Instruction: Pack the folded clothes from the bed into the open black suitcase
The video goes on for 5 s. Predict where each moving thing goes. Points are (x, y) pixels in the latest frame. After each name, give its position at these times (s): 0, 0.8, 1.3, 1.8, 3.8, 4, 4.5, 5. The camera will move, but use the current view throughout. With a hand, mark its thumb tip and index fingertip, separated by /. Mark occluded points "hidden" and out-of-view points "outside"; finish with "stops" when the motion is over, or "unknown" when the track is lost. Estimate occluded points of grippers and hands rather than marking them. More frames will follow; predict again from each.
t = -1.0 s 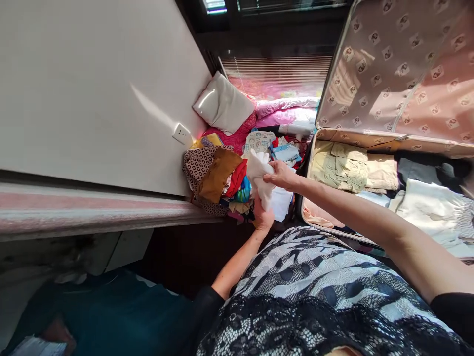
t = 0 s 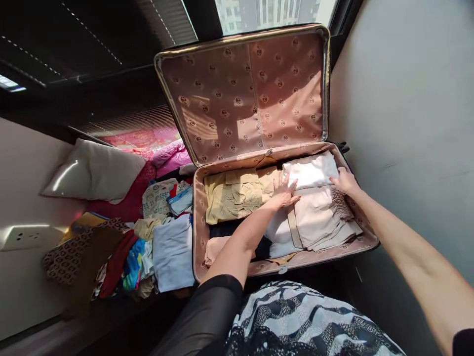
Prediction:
mustard yellow folded garment: (95, 265) (95, 265) (95, 265) (100, 248) (282, 233) (282, 232) (290, 227) (292, 225)
left hand: (298, 196)/(299, 179) (311, 202)/(307, 190) (152, 267)/(149, 258) (96, 269)/(99, 256) (283, 259)/(289, 248) (267, 255)/(277, 240) (270, 250)/(282, 243) (225, 248)/(230, 234)
right hand: (323, 176)/(328, 168) (304, 172)/(309, 165) (264, 200)/(269, 184) (235, 214)/(242, 201) (302, 218)/(306, 223) (299, 230)/(301, 216) (298, 239)/(291, 226) (300, 235)/(296, 224)

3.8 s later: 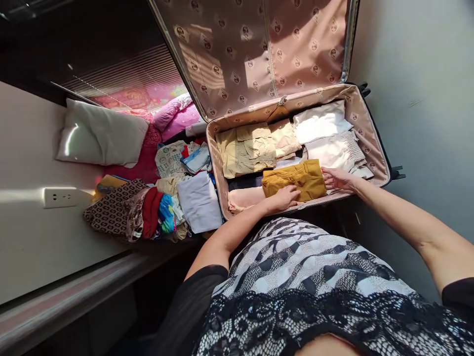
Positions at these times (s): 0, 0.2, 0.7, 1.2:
left hand: (295, 203)/(301, 194) (281, 201)/(289, 188) (282, 198)/(293, 192) (244, 194)/(247, 183)
right hand: (315, 165)/(317, 171) (311, 176)/(313, 166) (308, 188)/(300, 178) (310, 185)/(304, 177)

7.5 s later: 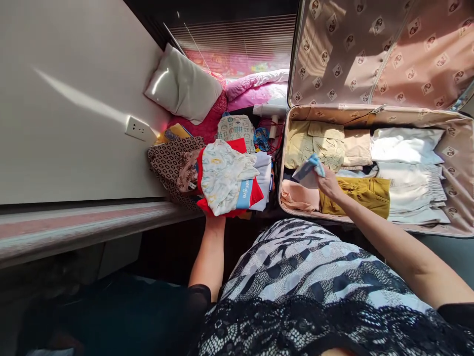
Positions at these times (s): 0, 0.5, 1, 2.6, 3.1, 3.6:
small blue and white folded garment: (308, 171) (301, 177) (299, 174) (299, 174) (299, 174) hidden
white patterned underwear: (227, 177) (240, 178) (252, 179) (300, 192) (304, 192) (322, 183)
bright red folded garment: (250, 190) (245, 195) (239, 199) hidden hidden (298, 180)
right hand: (315, 169)/(308, 171) (285, 187)/(287, 174) (295, 180)/(294, 168) (307, 193)/(302, 181) (295, 197)/(291, 189) (295, 209)/(293, 179)

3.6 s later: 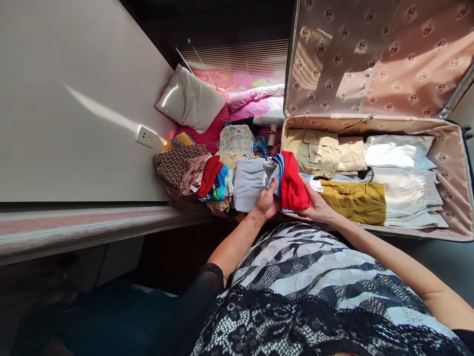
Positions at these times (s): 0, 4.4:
light blue underwear with blue waistband: (276, 176) (320, 171)
left hand: (283, 178)/(283, 177) (285, 191)/(284, 183)

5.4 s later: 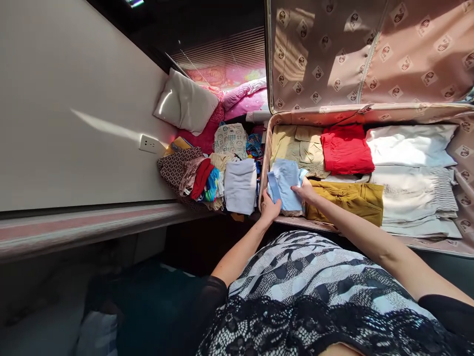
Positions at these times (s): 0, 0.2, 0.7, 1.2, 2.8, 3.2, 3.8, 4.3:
pale lavender folded garment: (241, 186) (241, 186) (241, 186) (241, 186) (229, 205) (305, 205) (416, 143) (405, 145)
left hand: (280, 201)/(268, 188) (281, 205)/(275, 185) (298, 209)/(289, 187) unknown
right hand: (290, 185)/(292, 175) (289, 187)/(289, 179) (283, 182)/(277, 175) (284, 178)/(279, 171) (248, 213)/(246, 218) (330, 216)/(330, 205) (444, 141)/(455, 129) (392, 159)/(401, 147)

